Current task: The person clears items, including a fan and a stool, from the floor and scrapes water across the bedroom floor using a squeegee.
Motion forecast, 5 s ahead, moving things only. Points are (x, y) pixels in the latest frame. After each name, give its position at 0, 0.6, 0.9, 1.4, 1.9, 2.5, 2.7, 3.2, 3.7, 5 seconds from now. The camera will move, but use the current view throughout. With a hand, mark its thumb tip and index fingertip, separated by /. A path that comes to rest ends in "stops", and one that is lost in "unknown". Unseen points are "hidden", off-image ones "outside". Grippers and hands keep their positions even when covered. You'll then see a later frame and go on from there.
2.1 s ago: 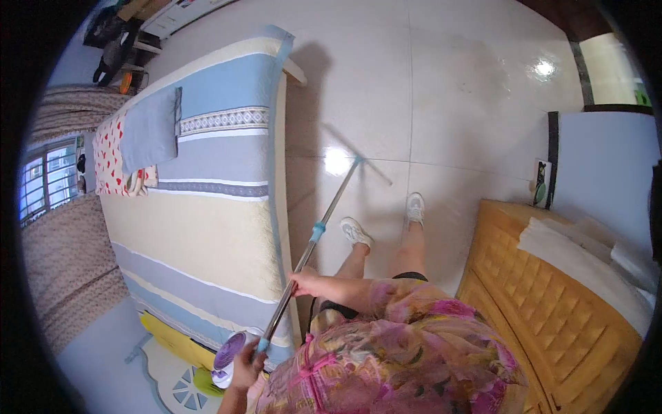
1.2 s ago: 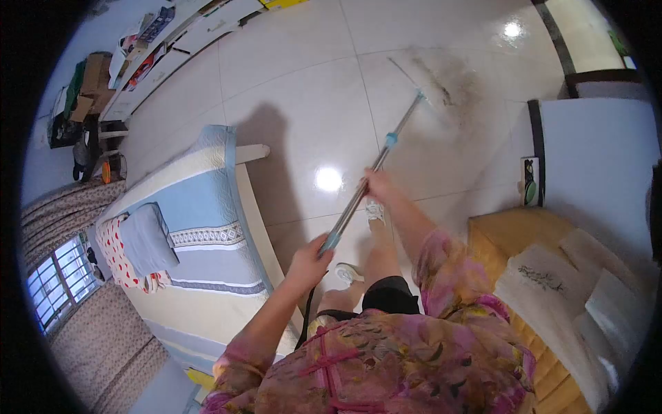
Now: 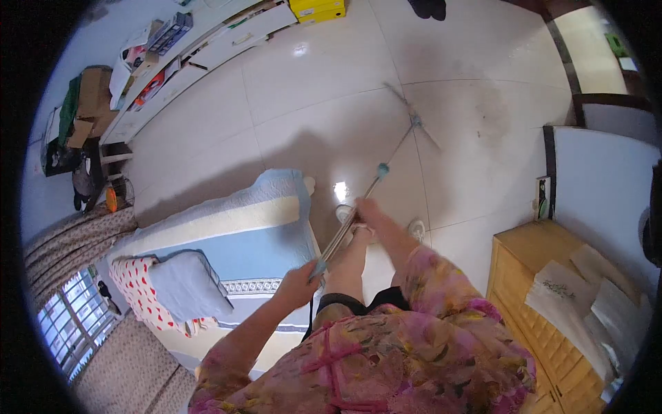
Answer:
long-handled floor squeegee: (380, 176) (274, 173) (353, 90) (397, 26) (328, 28) (426, 15) outside outside outside outside
left hand: (319, 276)/(317, 260) (229, 301)/(223, 288) (288, 190)/(284, 172) (357, 82)/(336, 75) (330, 11)/(323, 9) (220, 52)/(220, 52) outside outside outside outside
right hand: (355, 199)/(352, 207) (252, 207)/(255, 218) (321, 128)/(319, 136) (367, 60)/(366, 66) (333, 23)/(336, 25) (449, 22)/(448, 24) outside outside (488, 8)/(487, 9) outside

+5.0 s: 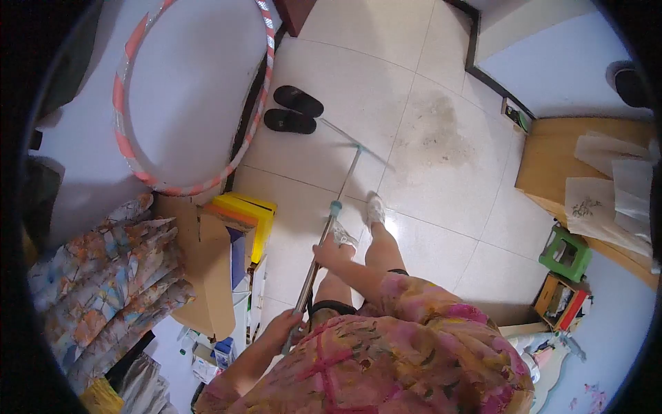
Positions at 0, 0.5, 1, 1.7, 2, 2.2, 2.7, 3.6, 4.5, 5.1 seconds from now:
long-handled floor squeegee: (333, 215) (323, 102) (283, 199) (347, 64) (416, 50) (430, 47) (366, 19) (359, 51) (433, 130) (417, 15)
black slipper: (290, 122) (290, 122) (266, 158) hidden hidden hidden hidden hidden hidden hidden
black slipper: (299, 101) (299, 101) (269, 139) (269, 171) stops
left hand: (299, 313)/(304, 313) (319, 195)/(327, 195) (284, 304)/(294, 302) (347, 20)/(348, 28) (429, 11)/(430, 17) (452, 7)/(450, 12) outside/(396, 1) (323, 93)/(325, 106) (411, 61)/(404, 71) outside
right hand: (316, 246)/(329, 234) (320, 137)/(329, 126) (282, 239)/(293, 223) (317, 82)/(313, 85) (371, 55)/(368, 60) (390, 42)/(388, 47) (353, 43)/(354, 47) (335, 76)/(347, 74) (396, 115)/(391, 118) (382, 5)/(381, 12)

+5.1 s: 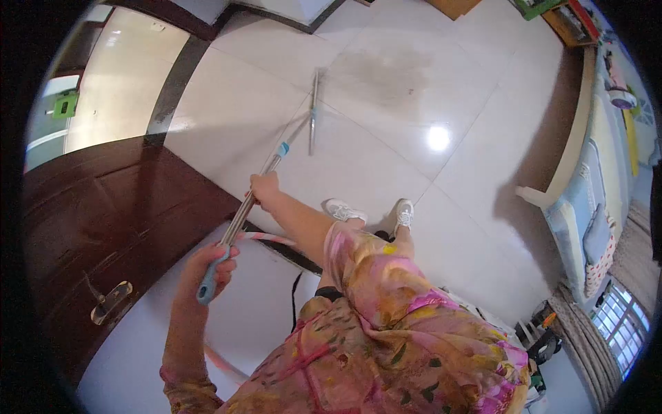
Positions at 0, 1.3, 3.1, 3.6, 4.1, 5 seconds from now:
long-handled floor squeegee: (278, 157) (478, 145) (389, 52) (421, 18) (395, 28) (327, 64)
left hand: (223, 249)/(233, 239) (461, 142)/(460, 152) (356, 78)/(354, 86) (394, 21)/(399, 36) (376, 61)/(385, 70) (299, 129)/(317, 138)
right hand: (252, 177)/(260, 176) (457, 151)/(454, 153) (351, 96)/(357, 104) (389, 50)/(393, 59) (377, 70)/(379, 69) (309, 114)/(316, 120)

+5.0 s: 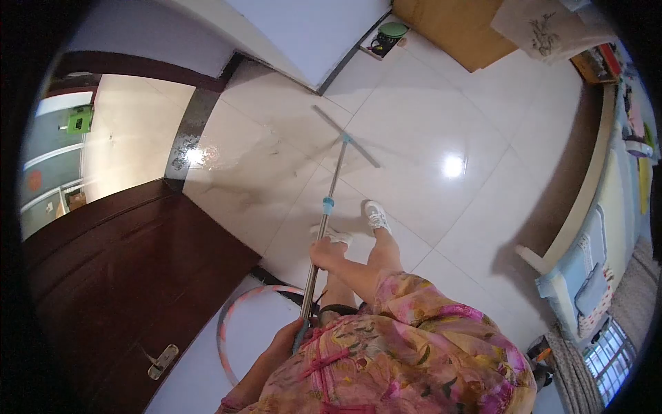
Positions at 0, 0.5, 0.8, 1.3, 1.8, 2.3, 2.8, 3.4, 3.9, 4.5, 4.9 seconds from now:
long-handled floor squeegee: (327, 210) (470, 206) (471, 192) (450, 185) (482, 145) (428, 183) (472, 182) (311, 199) (279, 212) (198, 226) (295, 235)
left hand: (302, 317)/(315, 318) (424, 253)/(425, 263) (432, 244)/(427, 239) (405, 277)/(400, 277) (453, 198)/(450, 206) (378, 289)/(376, 293) (431, 230)/(431, 237) (262, 313)/(266, 306) (224, 273)/(233, 276) (169, 294)/(180, 291) (248, 268)/(251, 276)
right hand: (312, 251)/(319, 252) (446, 207)/(442, 214) (438, 195)/(438, 202) (416, 195)/(414, 204) (458, 150)/(450, 158) (398, 204)/(387, 213) (422, 196)/(428, 197) (285, 231)/(288, 236) (278, 220)/(277, 224) (204, 236)/(207, 241) (304, 234)/(302, 237)

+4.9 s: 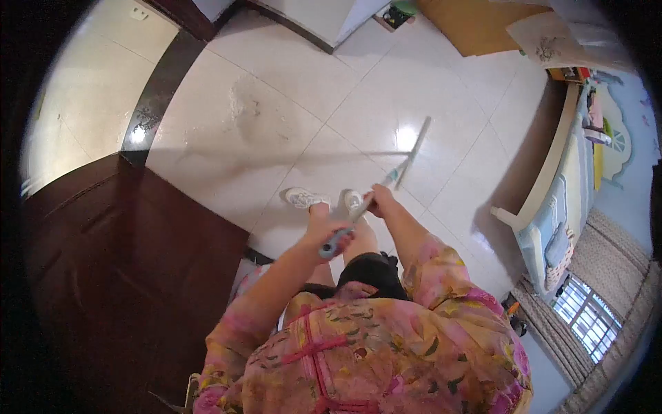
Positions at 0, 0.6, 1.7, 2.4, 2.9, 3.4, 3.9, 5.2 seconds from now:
long-handled floor squeegee: (387, 181) (291, 192) (175, 207) (175, 108) (156, 86) (188, 26) (159, 68) (123, 115)
left hand: (347, 225)/(352, 234) (280, 322)/(285, 310) (123, 294)/(131, 291) (133, 243)/(144, 240) (123, 172)/(136, 164) (159, 72)/(177, 64) (115, 139)/(126, 130) (133, 164)/(142, 166)
right hand: (370, 185)/(367, 189) (269, 223)/(267, 228) (167, 225)/(168, 227) (173, 153)/(178, 161) (168, 127)/(171, 134) (204, 56)/(210, 61) (174, 101)/(178, 105) (139, 135)/(146, 139)

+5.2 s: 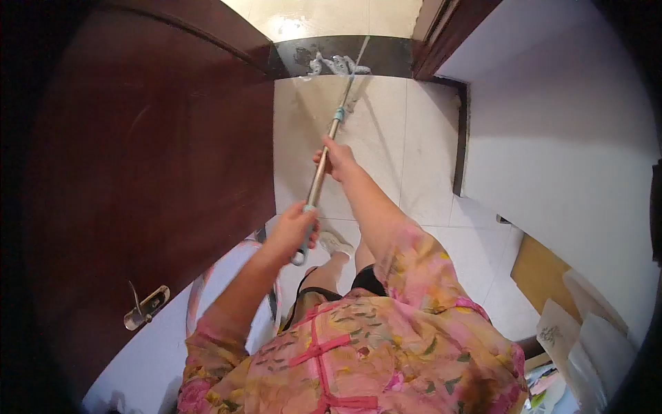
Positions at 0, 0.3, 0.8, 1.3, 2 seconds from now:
long-handled floor squeegee: (336, 124) (370, 174) (345, 283) (321, 203) (377, 175)
left hand: (317, 215)/(316, 209) (344, 284)/(343, 262) (148, 347)/(134, 344) (118, 330)/(111, 332) (118, 329)/(120, 333)
right hand: (324, 142)/(322, 149) (382, 215)/(383, 220) (363, 313)/(365, 317) (333, 225)/(334, 232) (403, 222)/(405, 233)

